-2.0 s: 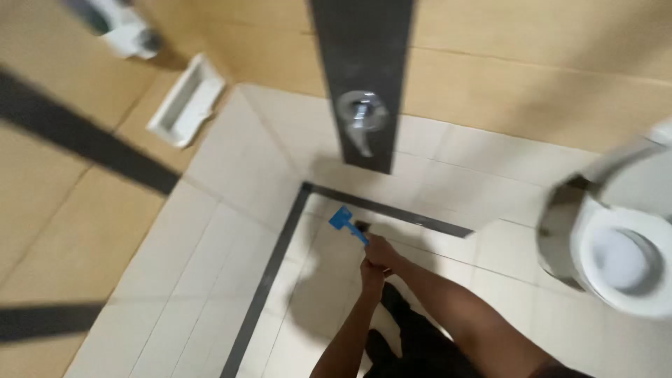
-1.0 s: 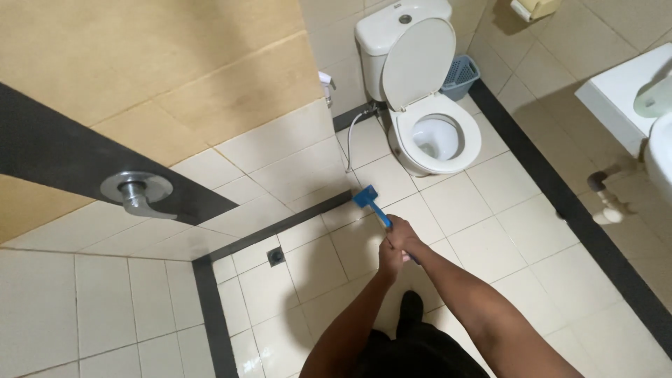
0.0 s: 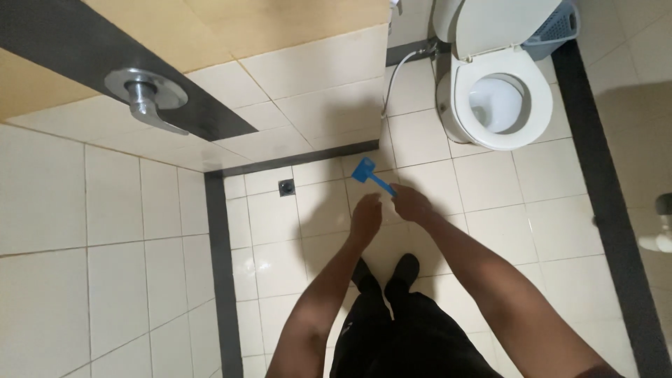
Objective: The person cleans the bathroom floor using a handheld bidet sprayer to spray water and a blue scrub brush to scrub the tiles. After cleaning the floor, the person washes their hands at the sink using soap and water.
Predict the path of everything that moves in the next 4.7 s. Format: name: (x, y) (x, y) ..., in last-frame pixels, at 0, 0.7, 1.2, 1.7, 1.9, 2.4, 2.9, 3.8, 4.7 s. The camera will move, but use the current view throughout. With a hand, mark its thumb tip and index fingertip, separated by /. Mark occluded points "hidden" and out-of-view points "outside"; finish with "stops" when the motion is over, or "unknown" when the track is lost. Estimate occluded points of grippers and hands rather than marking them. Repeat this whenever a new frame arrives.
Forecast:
blue scrub brush: (384, 186) (378, 171) (373, 164) (373, 160) (371, 166) (366, 169) (365, 164) (364, 165) (384, 183)
left hand: (381, 201)/(379, 194) (372, 182)/(372, 178) (369, 174)/(369, 174) (375, 171)/(374, 172) (372, 172)/(373, 174) (365, 176)/(366, 177) (365, 167)/(366, 167) (365, 165)/(354, 157) (400, 185)/(397, 178)
right hand: (396, 196)/(394, 184) (382, 176)/(380, 178) (363, 174)/(352, 157) (368, 160)/(372, 136) (368, 162)/(369, 144) (363, 171)/(363, 160) (363, 166)/(364, 154) (382, 169)/(382, 161) (398, 184)/(401, 165)

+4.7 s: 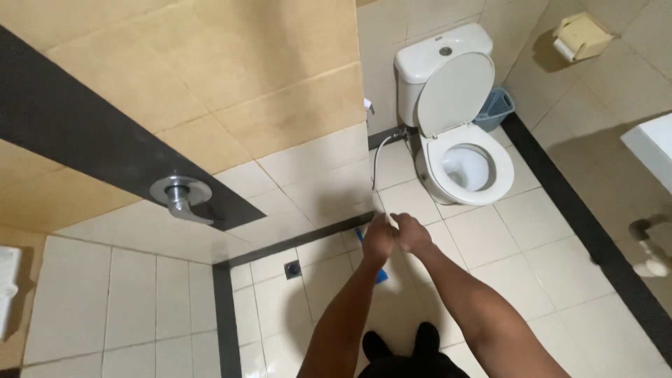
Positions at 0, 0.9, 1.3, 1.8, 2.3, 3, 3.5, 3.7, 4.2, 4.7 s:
white handheld bidet sprayer: (369, 107) (369, 107) (369, 107) (369, 107) (369, 107) (369, 107) (377, 101) (382, 104) (378, 128) (395, 171)
left hand: (393, 232)/(390, 227) (416, 211)/(412, 210) (453, 174)/(444, 163) (444, 151)/(430, 144) (408, 129)/(393, 119) (385, 102)/(365, 91) (393, 95)/(377, 92) (398, 95)/(381, 96) (401, 117)/(379, 116) (417, 155)/(393, 162)
right hand: (390, 229)/(390, 215) (419, 208)/(417, 193) (456, 177)/(450, 167) (446, 156)/(440, 146) (412, 129)/(405, 112) (386, 95)/(378, 92) (386, 92)/(381, 88) (391, 95)/(382, 90) (392, 127)/(378, 117) (407, 168)/(390, 165)

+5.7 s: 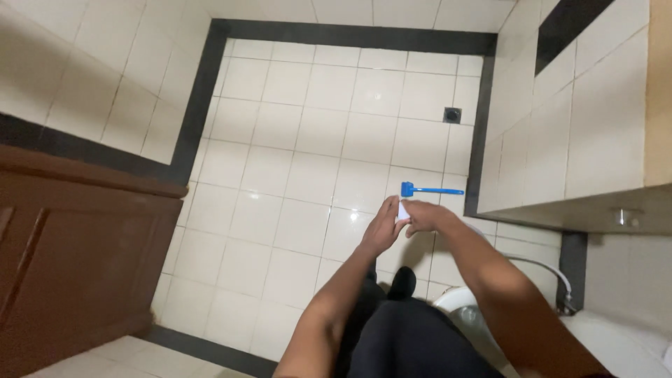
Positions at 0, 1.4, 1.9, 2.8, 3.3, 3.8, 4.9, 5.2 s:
white handheld bidet sprayer: (403, 213) (387, 236) (383, 249) (394, 237) (397, 235) (399, 236) (404, 239) (406, 241)
left hand: (409, 222)/(397, 197) (395, 244)/(373, 222) (392, 255)/(370, 236) (401, 244)/(382, 223) (405, 242)/(388, 219) (406, 245)/(390, 223) (410, 248)/(396, 225) (413, 249)/(399, 226)
right hand: (408, 238)/(401, 211) (398, 246)/(387, 237) (396, 257)/(383, 251) (405, 246)/(394, 240) (408, 244)/(396, 235) (410, 248)/(398, 240) (414, 250)/(403, 244) (416, 253)/(406, 245)

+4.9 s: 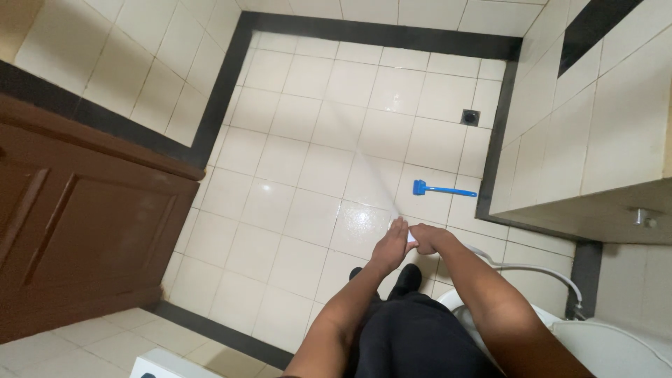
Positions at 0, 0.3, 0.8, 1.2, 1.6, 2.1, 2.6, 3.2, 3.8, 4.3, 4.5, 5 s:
white handheld bidet sprayer: (412, 237) (414, 239) (419, 244) (429, 246) (437, 250) (447, 252) (445, 248) (412, 236) (406, 232) (413, 232) stops
left hand: (417, 245)/(405, 221) (420, 246)/(408, 222) (426, 252)/(416, 228) (434, 255)/(426, 231) (442, 257)/(435, 233) (452, 260)/(448, 237) (450, 256)/(445, 233) (419, 243)/(406, 221) (413, 239)/(397, 215) (419, 238)/(404, 213) stops
right hand: (421, 247)/(411, 241) (423, 251)/(413, 242) (429, 257)/(420, 250) (436, 259)/(430, 254) (444, 263)/(439, 257) (453, 267)/(448, 261) (451, 263)/(446, 256) (423, 246)/(416, 243) (418, 240)/(406, 230) (420, 239)/(411, 227) stops

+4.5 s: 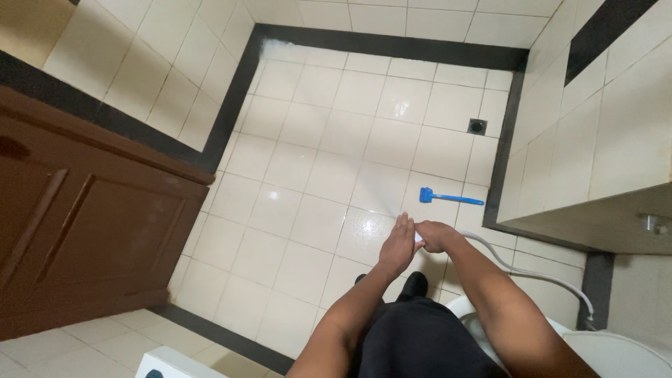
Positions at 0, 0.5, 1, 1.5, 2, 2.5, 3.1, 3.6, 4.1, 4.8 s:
white handheld bidet sprayer: (418, 237) (418, 239) (421, 239) (429, 245) (438, 251) (448, 255) (461, 262) (468, 268) (457, 257) (424, 238)
left hand: (424, 243)/(410, 218) (424, 245)/(410, 220) (429, 246)/(415, 221) (435, 251)/(424, 226) (443, 258)/(436, 233) (454, 263)/(447, 237) (465, 270)/(462, 246) (473, 275)/(472, 251) (461, 266)/(458, 241) (430, 245)/(417, 220)
right hand: (425, 245)/(417, 233) (425, 247)/(416, 236) (429, 249)/(421, 238) (437, 255)/(428, 246) (446, 262)/(441, 256) (455, 268)/(452, 261) (467, 276)/(464, 269) (473, 281)/(473, 273) (463, 272)/(462, 265) (433, 247)/(428, 238)

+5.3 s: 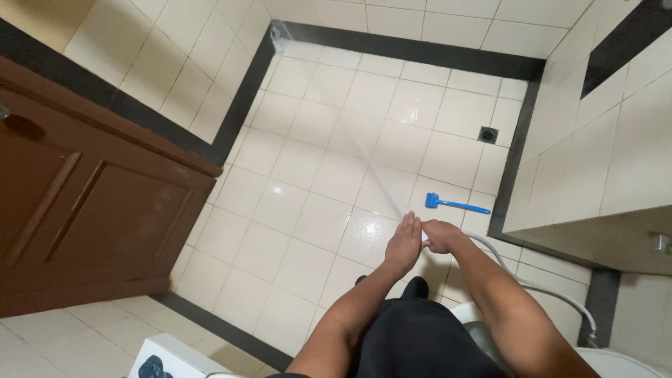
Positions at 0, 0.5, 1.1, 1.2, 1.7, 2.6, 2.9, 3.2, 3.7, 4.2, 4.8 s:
white handheld bidet sprayer: (424, 236) (424, 239) (424, 241) (424, 241) (426, 241) (441, 258) (450, 264) (458, 267) (471, 272) (469, 266) (437, 247)
left hand: (429, 242)/(416, 217) (429, 246)/(416, 221) (431, 247)/(418, 222) (431, 247)/(417, 222) (432, 248)/(419, 223) (446, 266)/(438, 240) (454, 272)/(449, 246) (460, 276)/(458, 251) (472, 281)/(476, 255) (468, 275)/(476, 250) (439, 256)/(433, 229)
right hand: (427, 244)/(423, 231) (427, 248)/(422, 236) (430, 250)/(426, 239) (428, 250)/(425, 239) (430, 251)/(426, 240) (449, 269)/(447, 264) (456, 276)/(456, 270) (463, 282)/(463, 276) (474, 286)/(474, 279) (471, 281)/(473, 273) (442, 258)/(437, 247)

